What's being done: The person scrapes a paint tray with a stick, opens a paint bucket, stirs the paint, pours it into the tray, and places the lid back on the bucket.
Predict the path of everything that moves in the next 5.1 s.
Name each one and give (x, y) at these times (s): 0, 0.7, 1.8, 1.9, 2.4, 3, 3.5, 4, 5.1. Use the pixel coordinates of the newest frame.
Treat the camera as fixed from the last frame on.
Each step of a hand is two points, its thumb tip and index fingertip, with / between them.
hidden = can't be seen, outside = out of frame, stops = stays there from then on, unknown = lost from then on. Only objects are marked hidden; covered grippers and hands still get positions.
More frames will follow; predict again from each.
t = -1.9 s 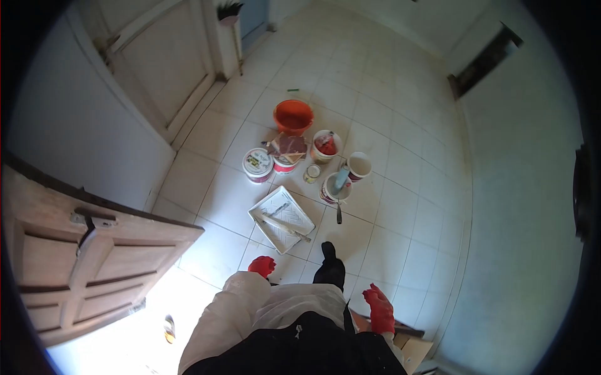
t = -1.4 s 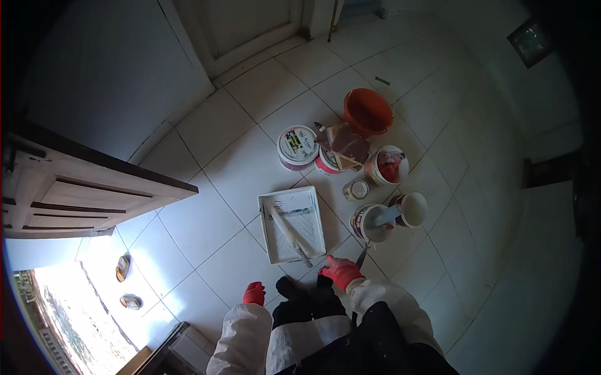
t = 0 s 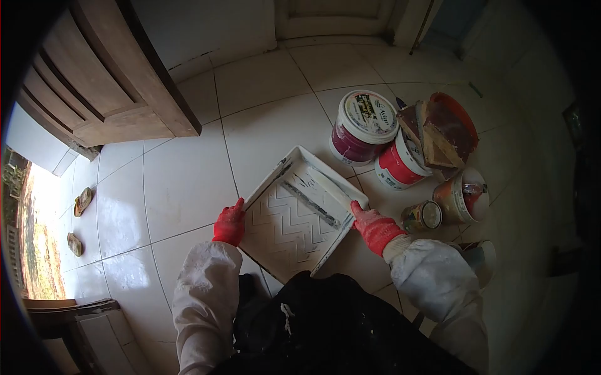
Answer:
white paint tray: (297, 215) (317, 209) (319, 208) (320, 207) (320, 208) (322, 207) (322, 209) stops
paint-coated wooden stick: (338, 194) (320, 197) (343, 212) (341, 203) (349, 206) (332, 213) (324, 215) (326, 217) (344, 218)
left hand: (242, 214)/(241, 200) (266, 232)/(262, 222) (274, 232)/(274, 225) (275, 231)/(275, 224) (277, 232)/(278, 222) (277, 233)/(277, 224) (278, 236)/(278, 226) (278, 239)/(279, 229) (278, 240)/(278, 231)
right hand: (354, 226)/(357, 208) (333, 224)/(335, 209) (345, 253)/(354, 236) (345, 247)/(356, 229) (348, 252)/(359, 233) (337, 253)/(351, 235) (328, 255)/(341, 237) (332, 257)/(345, 239) (349, 256)/(359, 243)

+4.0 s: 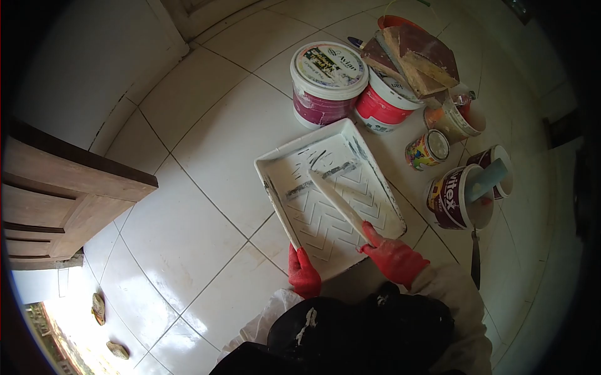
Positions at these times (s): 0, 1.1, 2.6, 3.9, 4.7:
white paint tray: (330, 196) (330, 198) (332, 197) (317, 199) (320, 195)
paint-coated wooden stick: (342, 206) (362, 198) (383, 188) (310, 185) (331, 188)
left hand: (299, 250)/(294, 238) (300, 250)/(293, 240) (303, 251)/(295, 240) (278, 240)/(271, 231) (285, 241)/(280, 234)
right hand: (368, 244)/(370, 217) (386, 236)/(388, 215) (396, 224)/(402, 206) (339, 217)/(337, 194) (358, 228)/(358, 202)

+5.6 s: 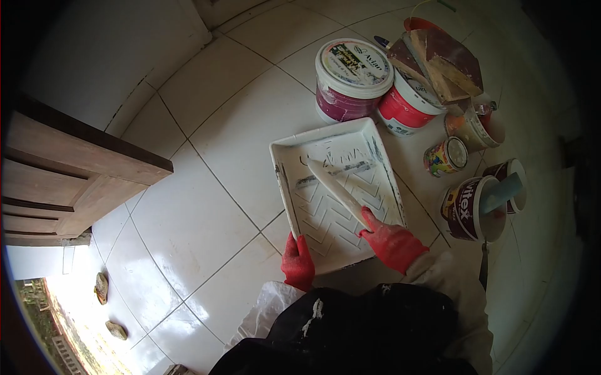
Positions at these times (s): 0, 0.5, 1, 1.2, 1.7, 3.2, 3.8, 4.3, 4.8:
paint-coated wooden stick: (342, 194) (349, 195) (359, 186) (359, 190) (340, 200) (350, 202) (351, 204) (351, 202) (344, 197)
right hand: (365, 230)/(368, 206) (369, 233)/(373, 210) (374, 231)/(376, 213) (371, 239)/(370, 217) (360, 240)/(361, 215) (372, 265)/(378, 237) (365, 277)/(378, 275) (374, 245)/(376, 219) (369, 233)/(370, 208)

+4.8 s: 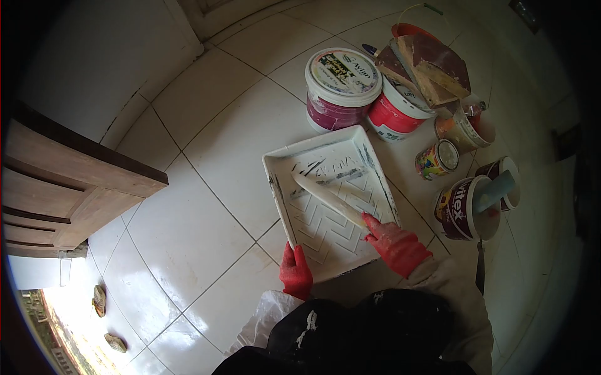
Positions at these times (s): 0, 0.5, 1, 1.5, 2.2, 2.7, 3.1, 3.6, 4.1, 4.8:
white paint tray: (332, 201) (332, 201) (332, 202) (333, 202) (333, 202) (334, 203) (333, 203) (333, 203) (332, 204) (319, 214)
paint-coated wooden stick: (337, 204) (329, 216) (377, 187) (373, 184) (374, 188) (351, 199) (375, 196) (374, 183) (363, 189) (327, 173)
left hand: (298, 248)/(293, 239) (298, 248)/(292, 238) (297, 248)/(292, 239) (299, 249)/(294, 240) (301, 251)/(295, 241) (302, 252)/(296, 241) (302, 252)/(296, 242) (301, 253)/(294, 243) (299, 252)/(293, 241) (276, 255)/(272, 246)
right hand: (363, 239)/(363, 214) (355, 243)/(357, 222) (389, 224)/(396, 203) (386, 228)/(393, 206) (386, 229)/(394, 211) (373, 236)/(376, 219) (387, 235)/(393, 216) (390, 222)/(398, 203) (392, 228)/(394, 203) (372, 187)/(360, 166)

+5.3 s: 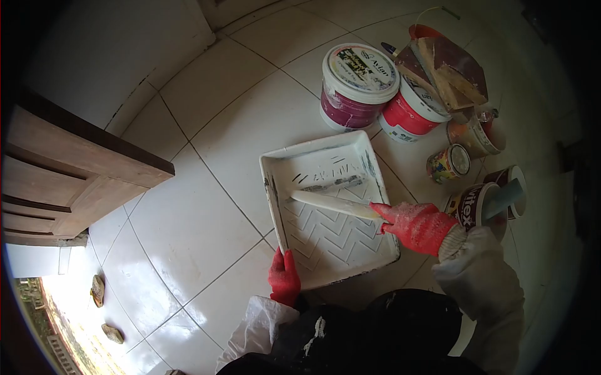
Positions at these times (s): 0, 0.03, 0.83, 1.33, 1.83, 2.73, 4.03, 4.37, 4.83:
white paint tray: (331, 208) (331, 208) (337, 208) (338, 208) (341, 209) (342, 209) (346, 210) stops
paint-coated wooden stick: (342, 206) (346, 204) (358, 210) (371, 208) (361, 221) (386, 211) (401, 202) (402, 197) (399, 195)
left hand: (288, 253)/(284, 243) (289, 253)/(286, 243) (307, 257)/(301, 246) (309, 258)/(302, 247) (314, 260)/(305, 248) (318, 262)/(309, 249) (320, 263)/(311, 250) stops
right hand: (387, 229)/(380, 205) (388, 227)/(382, 203) (391, 245)/(391, 222) (395, 253)/(397, 227) (391, 258)/(395, 235) (412, 252)/(416, 229) (419, 241)/(427, 220) (419, 239)/(426, 223) (414, 234)/(421, 222)

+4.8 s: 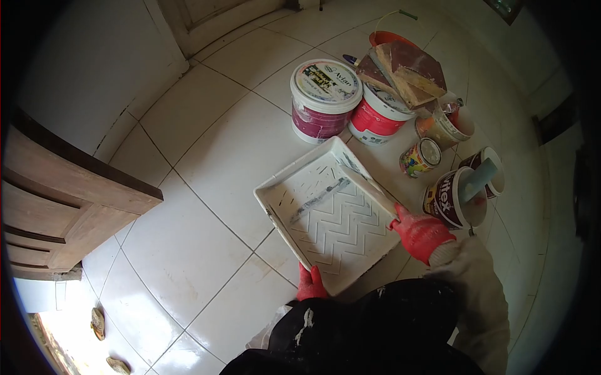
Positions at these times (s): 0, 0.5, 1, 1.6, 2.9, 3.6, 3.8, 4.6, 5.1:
white paint tray: (330, 216) (330, 215) (320, 221) (317, 218) (321, 216) (324, 214) (325, 215) (326, 213) (331, 213)
paint-coated wooden stick: (374, 192) (369, 191) (368, 173) (312, 201) (356, 195) (369, 195) (372, 200) (336, 227) (346, 211)
left hand: (315, 268)/(301, 258) (316, 268)/(302, 258) (290, 266)/(281, 253) (289, 264)/(280, 253) (295, 261)/(286, 253) (299, 264)/(289, 257) (301, 264)/(292, 256) (304, 266)/(292, 256) (315, 266)/(300, 252)
right hand: (394, 225)/(399, 214) (390, 221)/(395, 207) (408, 190)/(399, 169) (350, 220)/(342, 196) (395, 209)/(384, 187) (395, 233)/(396, 208) (393, 240)/(394, 215) (365, 246)/(361, 223) (373, 245)/(370, 224)

